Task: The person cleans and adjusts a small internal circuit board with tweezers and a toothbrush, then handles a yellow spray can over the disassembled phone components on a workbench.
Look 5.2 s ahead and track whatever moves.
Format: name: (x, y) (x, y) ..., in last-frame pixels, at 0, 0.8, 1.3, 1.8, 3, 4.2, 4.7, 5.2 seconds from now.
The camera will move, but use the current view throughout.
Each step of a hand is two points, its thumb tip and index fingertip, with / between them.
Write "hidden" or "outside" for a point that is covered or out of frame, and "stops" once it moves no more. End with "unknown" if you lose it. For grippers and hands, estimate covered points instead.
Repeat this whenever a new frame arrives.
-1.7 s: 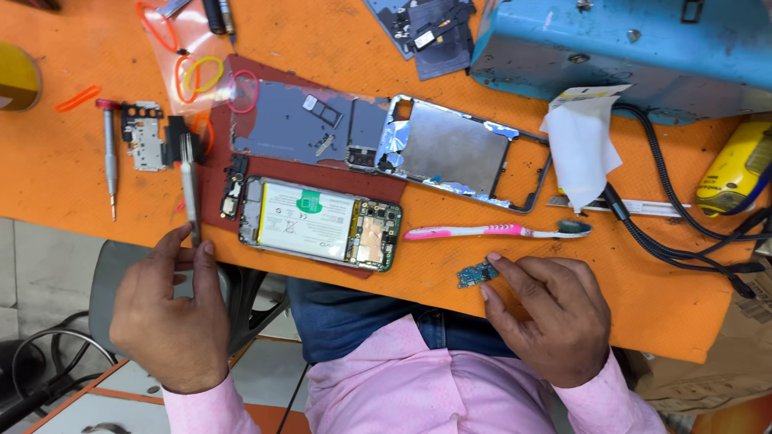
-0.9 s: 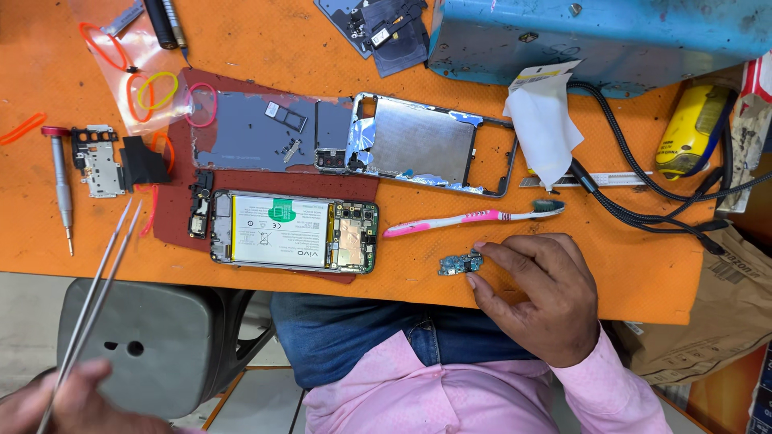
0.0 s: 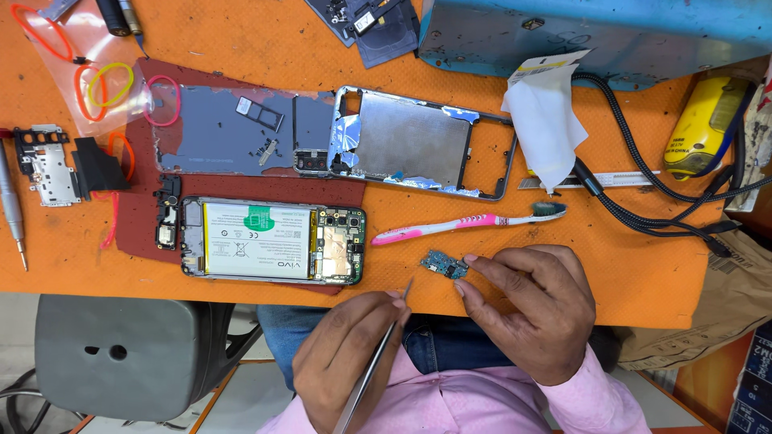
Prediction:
metal tweezers: (370, 365) (419, 348) (417, 349) (417, 351) (392, 352) (403, 352) stops
left hand: (406, 310)/(393, 302) (453, 295)/(442, 288) (453, 296)/(440, 291) (452, 299)/(438, 294) (443, 297)/(428, 287) (440, 305)/(433, 296) stops

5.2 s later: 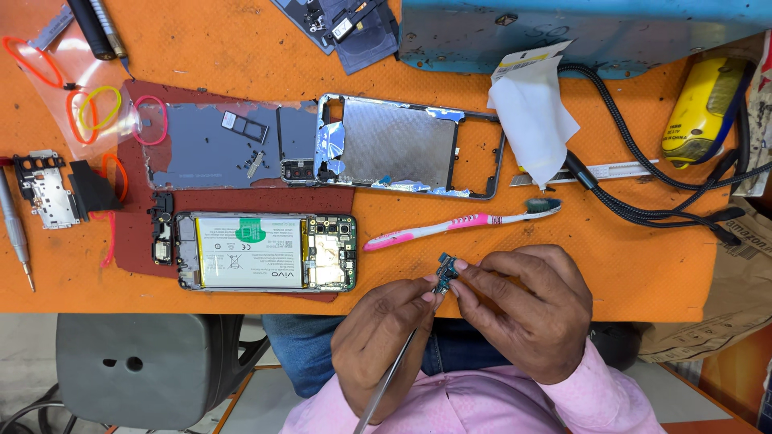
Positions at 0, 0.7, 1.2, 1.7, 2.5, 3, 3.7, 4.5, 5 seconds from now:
metal tweezers: (398, 360) (402, 359) (401, 359) (404, 357) (388, 363) (410, 356) (399, 355) (425, 351) (425, 350)
left hand: (438, 305)/(426, 298) (437, 305)/(430, 296) (440, 299)/(430, 295) (438, 303)/(432, 294) (428, 305)/(409, 308) (443, 303)/(429, 299) (438, 298)/(424, 290) (439, 311)/(453, 284) (440, 314)/(449, 286)
right hand: (460, 282)/(465, 261) (461, 282)/(466, 260) (460, 282)/(464, 260) (460, 283)/(465, 263) (454, 284)/(468, 271) (456, 283)/(463, 265) (458, 284)/(466, 268) (462, 264)/(469, 250) (467, 252)/(474, 241)

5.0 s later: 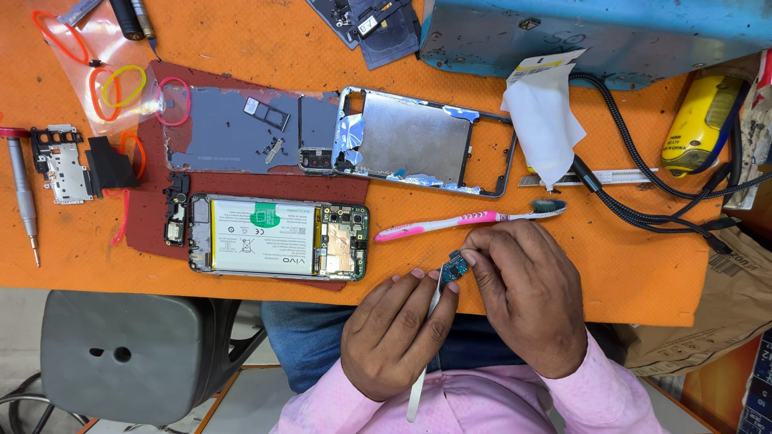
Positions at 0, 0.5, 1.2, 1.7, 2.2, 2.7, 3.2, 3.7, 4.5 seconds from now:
metal tweezers: (425, 346) (424, 347) (395, 359) (397, 350) (398, 348) (395, 348) (392, 350) (394, 346) (390, 345)
small blue circuit board: (454, 268) (453, 267) (441, 277) stops
left hand: (440, 312)/(451, 284) (440, 312)/(450, 281) (425, 307)/(418, 292) (436, 302)/(421, 297) (436, 300)/(425, 293) (435, 298)/(425, 295) (430, 304)/(424, 295) (430, 303)/(424, 296) (429, 295)/(414, 293)
right hand: (469, 252)/(475, 242) (483, 245)/(490, 233) (457, 284)/(456, 263) (458, 285)/(456, 263) (456, 285)/(455, 265) (456, 285)/(455, 267) (455, 286)/(454, 266) (458, 283)/(457, 263) (457, 281)/(462, 261)

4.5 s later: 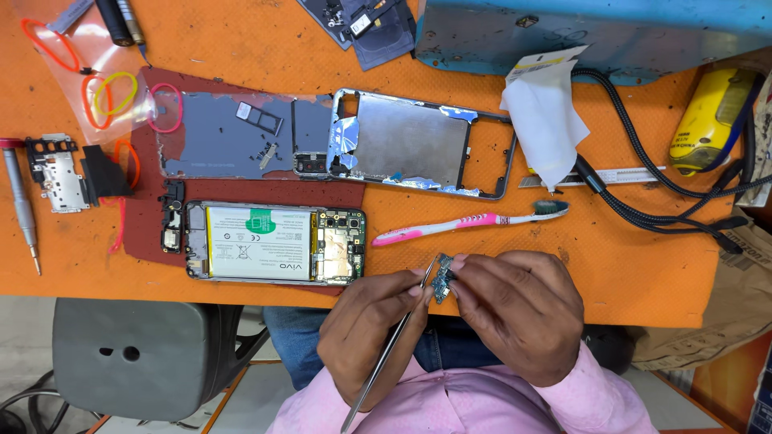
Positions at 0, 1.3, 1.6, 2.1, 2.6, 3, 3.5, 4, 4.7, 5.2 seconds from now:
metal tweezers: (388, 346) (390, 349) (399, 351) (403, 352) (401, 347) (403, 345) (381, 353) (387, 351) (390, 355) (385, 357)
left hand: (428, 296)/(412, 294) (430, 312)/(422, 299) (437, 313)/(429, 297) (439, 307)/(433, 298) (439, 303)/(429, 301) (439, 306)/(432, 296) (425, 311)/(416, 303) (430, 305)/(419, 301) (426, 312)/(420, 297) (427, 310)/(415, 306)

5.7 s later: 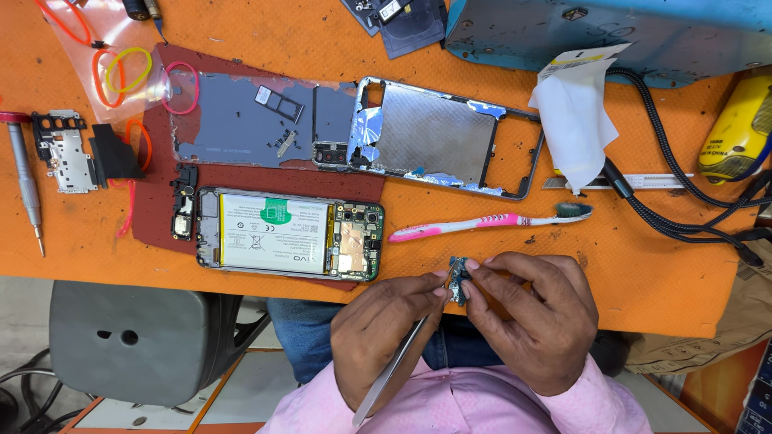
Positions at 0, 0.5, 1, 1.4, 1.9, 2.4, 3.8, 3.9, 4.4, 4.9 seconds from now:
metal tweezers: (402, 350) (406, 352) (411, 344) (413, 342) (409, 354) (414, 351) (414, 365) (410, 359) stops
left hand: (443, 305)/(434, 298) (446, 305)/(437, 298) (447, 302)/(432, 300) (446, 303)/(431, 301) (451, 302)/(433, 303) (452, 302)/(436, 302) (443, 308)/(435, 308) (441, 312)/(430, 312) stops

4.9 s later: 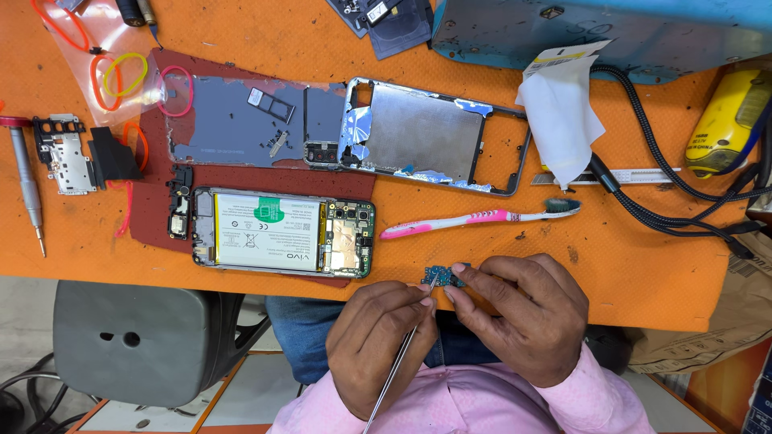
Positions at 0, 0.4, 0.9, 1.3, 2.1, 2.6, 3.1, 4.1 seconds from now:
left hand: (433, 310)/(420, 307) (427, 309)/(414, 309) (434, 310)/(422, 310) (428, 313)/(423, 298) (440, 307)/(424, 311) (444, 304)/(430, 302) (447, 302)/(433, 299) (450, 300)/(432, 296)

